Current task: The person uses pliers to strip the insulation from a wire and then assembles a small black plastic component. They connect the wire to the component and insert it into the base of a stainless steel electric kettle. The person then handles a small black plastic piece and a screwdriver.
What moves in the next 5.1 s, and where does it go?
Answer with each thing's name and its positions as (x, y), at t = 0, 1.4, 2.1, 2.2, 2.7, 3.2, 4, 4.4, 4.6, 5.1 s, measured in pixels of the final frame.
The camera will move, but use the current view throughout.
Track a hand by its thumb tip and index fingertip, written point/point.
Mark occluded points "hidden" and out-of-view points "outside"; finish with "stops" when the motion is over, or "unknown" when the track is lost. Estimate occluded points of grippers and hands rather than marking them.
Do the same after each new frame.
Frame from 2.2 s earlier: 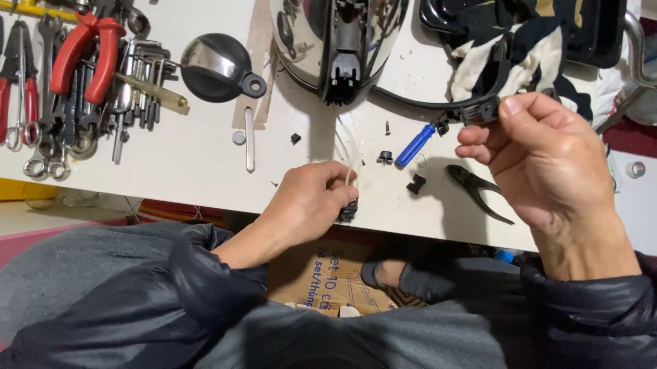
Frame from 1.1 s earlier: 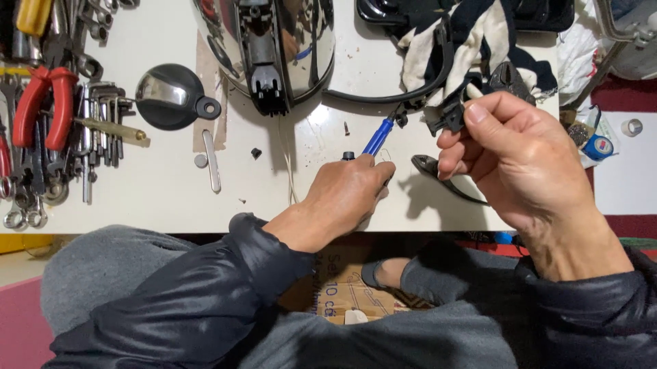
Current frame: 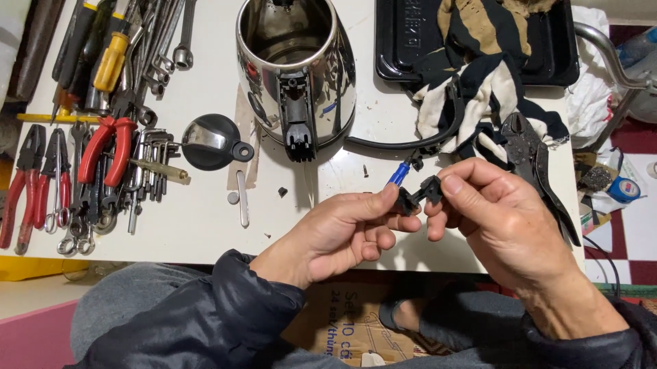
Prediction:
black plastic switch housing: (429, 190) (431, 189) (430, 192) (429, 193) (422, 198) (420, 200) (416, 200) (419, 200) (416, 201) (411, 207)
small black plastic clip piece: (406, 200) (404, 197) (399, 201) (398, 201) (394, 201) (389, 202) (388, 206) (386, 204) (384, 204) (380, 199)
left hand: (395, 190)/(413, 211) (393, 204)/(407, 196) (393, 218)/(404, 187) (393, 218)/(403, 185) (398, 223)/(405, 185) (397, 222)/(402, 185) (385, 210)/(396, 195) (379, 206)/(391, 176) (374, 205)/(384, 171) (373, 200)/(395, 184)
right hand: (447, 183)/(436, 188) (451, 181)/(440, 188) (451, 184)/(441, 186) (450, 185)/(441, 187) (443, 190)/(434, 190) (439, 193)/(432, 190) (430, 212)/(424, 187) (428, 208)/(426, 183) (428, 209)/(419, 186) (425, 217)/(418, 196)

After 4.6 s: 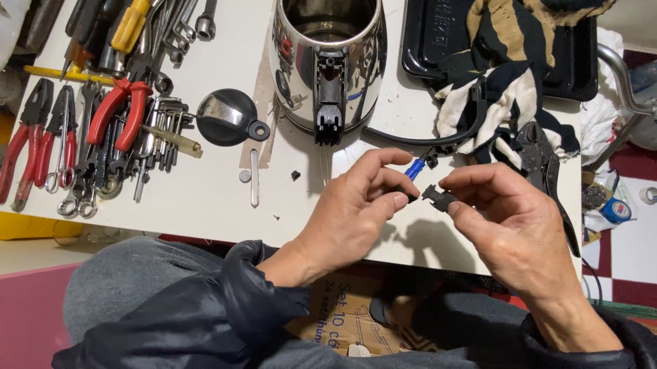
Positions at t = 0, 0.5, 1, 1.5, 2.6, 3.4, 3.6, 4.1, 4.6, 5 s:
black plastic switch housing: (439, 198) (435, 204) (434, 208) (431, 204) stops
small black plastic clip piece: (411, 198) (404, 193) (404, 197) (405, 197) (401, 204) (399, 204) (397, 200) (399, 203) stops
left hand: (400, 198)/(413, 165) (398, 192)/(420, 179) (402, 197)/(414, 176) (399, 196)/(417, 171) (398, 204)/(409, 186) stops
right hand: (452, 207)/(444, 184) (447, 214)/(443, 194) (451, 217)/(440, 208) (430, 220)/(435, 194) (423, 220)/(427, 192) (426, 217)/(420, 192) stops

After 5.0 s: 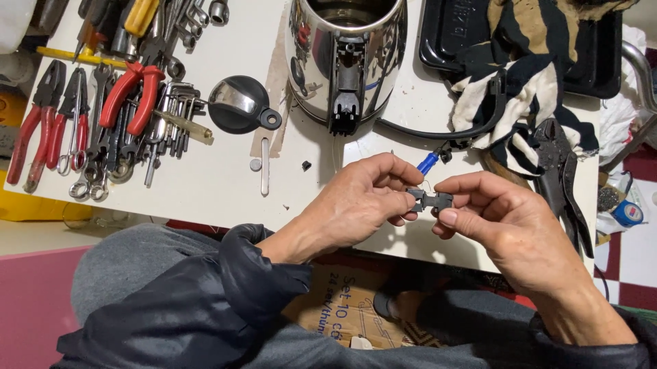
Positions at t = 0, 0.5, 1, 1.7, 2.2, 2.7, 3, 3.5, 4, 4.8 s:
left hand: (413, 200)/(422, 185) (413, 201)/(422, 187) (413, 200)/(423, 187) (412, 200)/(423, 188) (412, 202)/(423, 188) (411, 201)/(422, 187) (412, 202)/(425, 191) (417, 208)/(424, 201) (419, 207)/(425, 200) (422, 207)/(429, 204)

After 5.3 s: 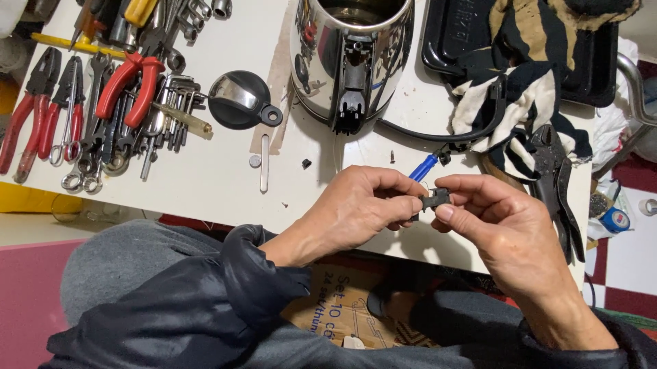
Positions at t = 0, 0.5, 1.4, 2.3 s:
black plastic switch housing: (436, 198) (437, 198) (430, 178) (409, 127)
left hand: (420, 204)/(427, 200) (419, 205)/(427, 202) (411, 191)/(414, 188) (383, 201)/(378, 206)
right hand: (437, 212)/(435, 184) (438, 212)/(435, 184) (434, 188)/(429, 160) (417, 136)/(418, 109)

